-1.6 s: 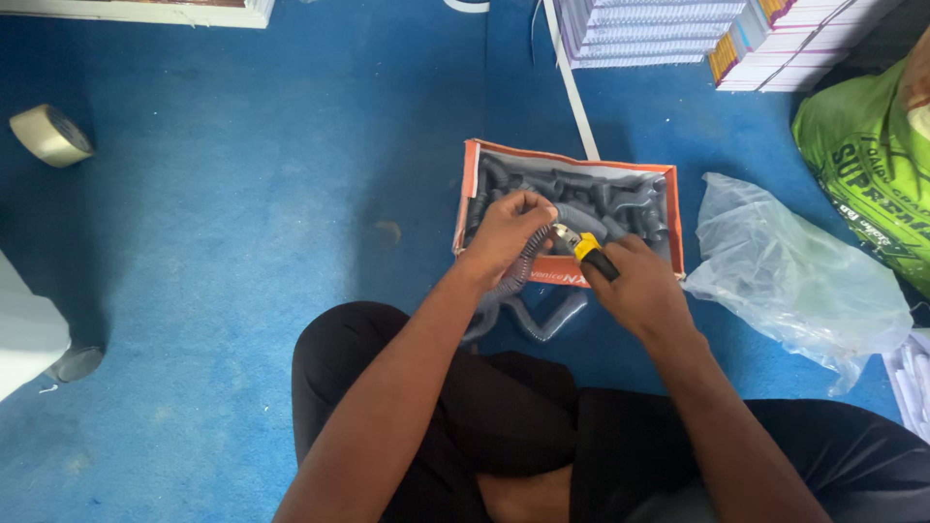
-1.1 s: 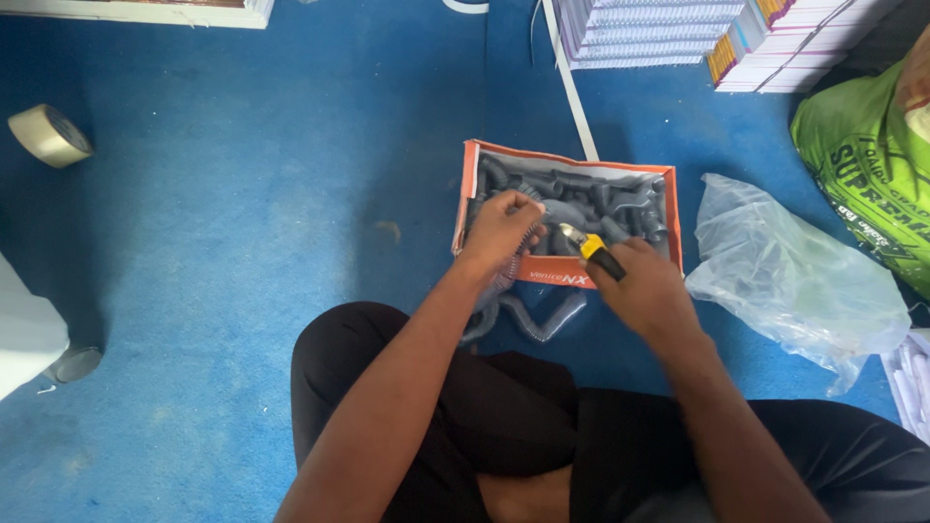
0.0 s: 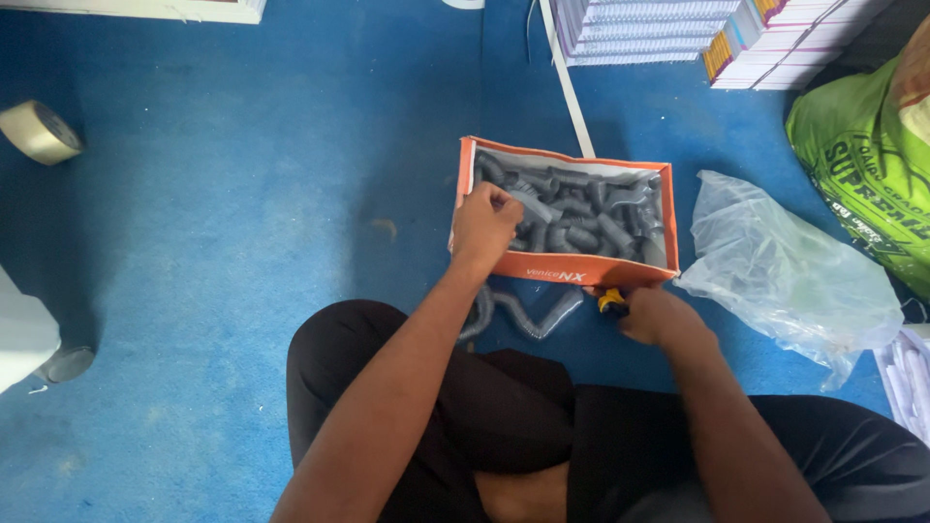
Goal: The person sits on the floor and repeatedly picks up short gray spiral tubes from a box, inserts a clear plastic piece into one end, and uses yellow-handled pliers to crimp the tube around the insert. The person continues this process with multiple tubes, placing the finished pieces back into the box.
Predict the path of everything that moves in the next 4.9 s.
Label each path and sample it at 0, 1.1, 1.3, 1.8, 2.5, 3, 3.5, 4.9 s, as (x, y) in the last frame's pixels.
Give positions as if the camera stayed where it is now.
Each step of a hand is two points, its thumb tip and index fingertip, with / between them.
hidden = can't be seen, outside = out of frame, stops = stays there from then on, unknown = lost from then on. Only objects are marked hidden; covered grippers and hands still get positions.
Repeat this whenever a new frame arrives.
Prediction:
long gray spiral coil: (487, 298) (518, 273) (521, 279) (519, 273) (507, 278) stops
left hand: (519, 205)/(511, 203) (540, 184)/(556, 201) (551, 193)/(560, 205) (556, 200)/(571, 215) (572, 240)/(571, 222) (575, 237)/(576, 225) (568, 237)/(574, 222) (575, 234)/(578, 222)
right hand: (625, 328)/(629, 314) (565, 269)/(565, 251) (545, 286)/(547, 264) (573, 260)/(574, 254) (576, 256)/(579, 242) (603, 239)/(597, 236) (612, 233)/(607, 229) (602, 243)/(600, 239)

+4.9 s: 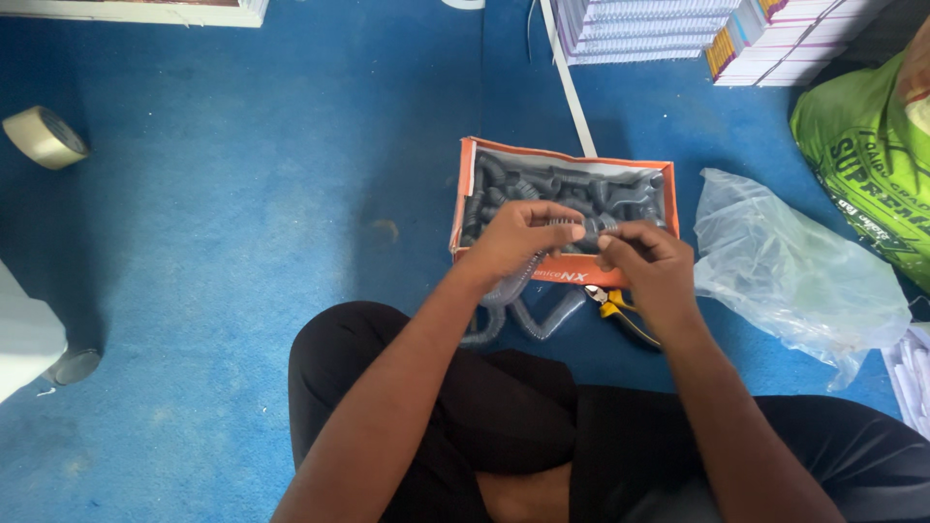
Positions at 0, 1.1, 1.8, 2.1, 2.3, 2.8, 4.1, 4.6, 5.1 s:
left hand: (579, 234)/(582, 222) (579, 248)/(585, 239) (577, 239)/(585, 223) (577, 240)/(581, 227) (581, 242)/(585, 229) (588, 249)/(589, 238) (584, 247)/(586, 236) (590, 252)/(589, 236) (578, 238)/(584, 226)
right hand: (607, 243)/(604, 238) (575, 265)/(581, 231) (595, 253)/(601, 225) (593, 257)/(599, 228) (589, 262)/(593, 220) (586, 260)/(588, 231) (581, 268)/(585, 228) (591, 256)/(589, 230) (599, 250)/(603, 223)

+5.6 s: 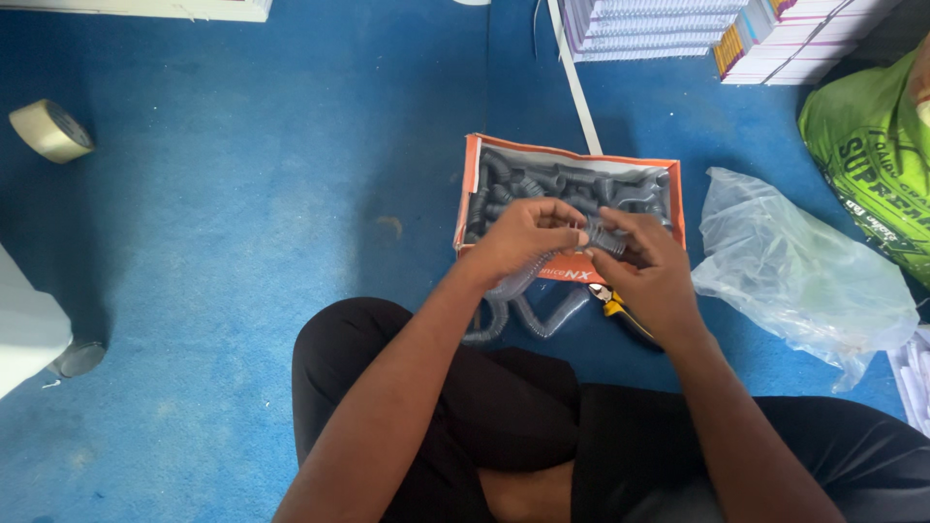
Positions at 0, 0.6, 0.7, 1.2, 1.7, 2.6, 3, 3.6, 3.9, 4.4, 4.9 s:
right hand: (592, 256)/(602, 211) (594, 259)/(594, 231) (596, 259)/(596, 229) (602, 251)/(605, 222) (594, 262)/(597, 217) (595, 256)/(597, 229) (607, 251)/(611, 223) (602, 253)/(609, 216) (595, 265)/(599, 218) (588, 264)/(593, 234) (613, 252)/(614, 225)

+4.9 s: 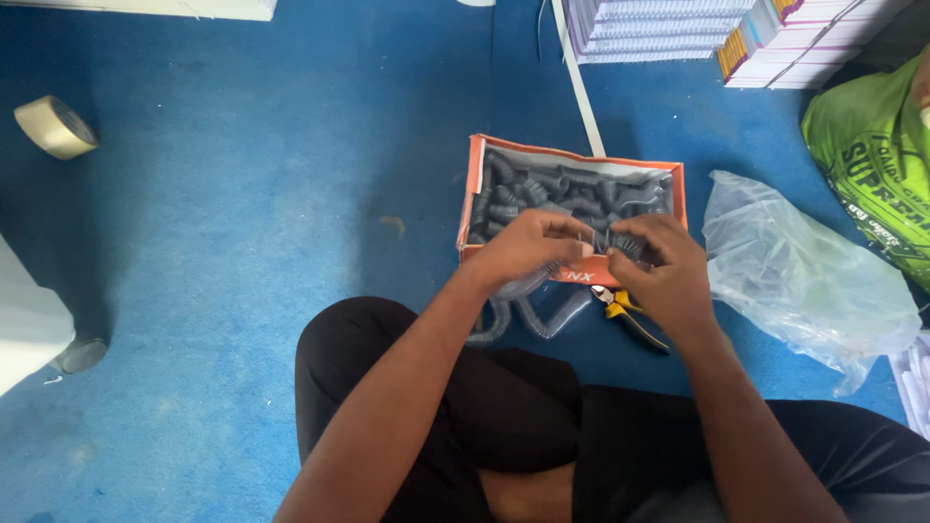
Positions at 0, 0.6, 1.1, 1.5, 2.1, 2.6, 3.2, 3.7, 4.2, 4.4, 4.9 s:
right hand: (615, 254)/(616, 227) (608, 252)/(612, 221) (585, 270)/(584, 232) (592, 264)/(594, 236) (610, 258)/(610, 230) (606, 256)/(611, 220) (591, 266)/(592, 232) (597, 264)/(601, 233) (613, 255)/(614, 228) (610, 256)/(613, 230) (596, 265)/(598, 220)

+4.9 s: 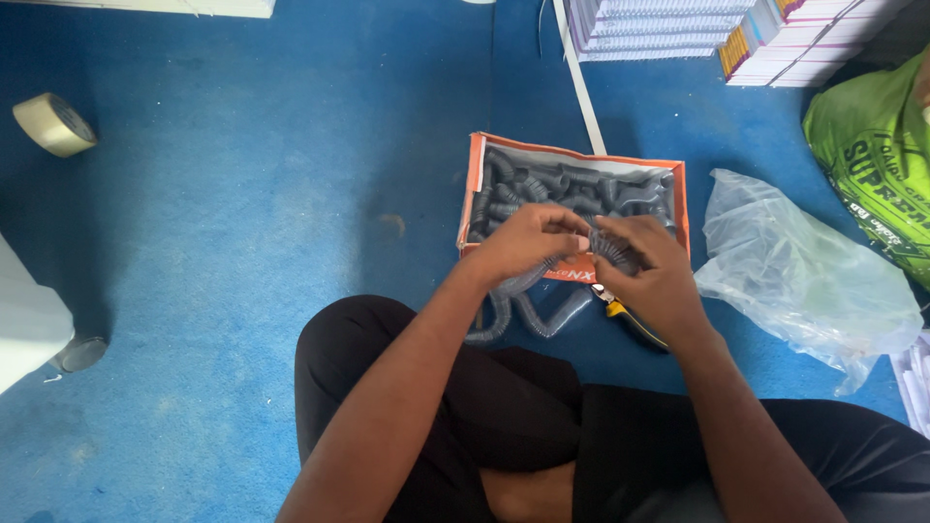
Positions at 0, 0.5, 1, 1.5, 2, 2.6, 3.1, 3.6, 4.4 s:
right hand: (596, 264)/(598, 218) (590, 261)/(594, 232) (609, 256)/(605, 226) (609, 251)/(609, 223) (596, 260)/(598, 219) (593, 258)/(596, 229) (610, 253)/(608, 225) (606, 253)/(609, 222) (587, 268)/(588, 236)

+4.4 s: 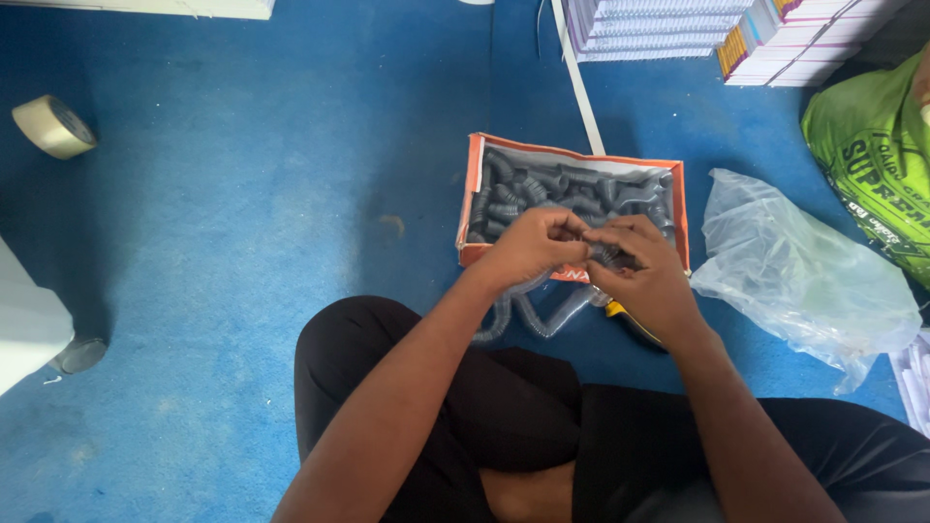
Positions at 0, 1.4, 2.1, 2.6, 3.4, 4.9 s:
long gray spiral coil: (520, 288) (519, 281) (520, 288) (524, 285) (526, 266) (521, 250)
left hand: (588, 251)/(590, 243) (576, 231)/(587, 236) (585, 246)/(589, 242) (594, 242)/(596, 232) (576, 216)/(580, 213) (547, 188)/(553, 187)
right hand: (587, 268)/(588, 236) (603, 255)/(604, 227) (590, 269)/(589, 233) (610, 258)/(606, 228) (649, 220)/(640, 233) (617, 309)/(631, 307)

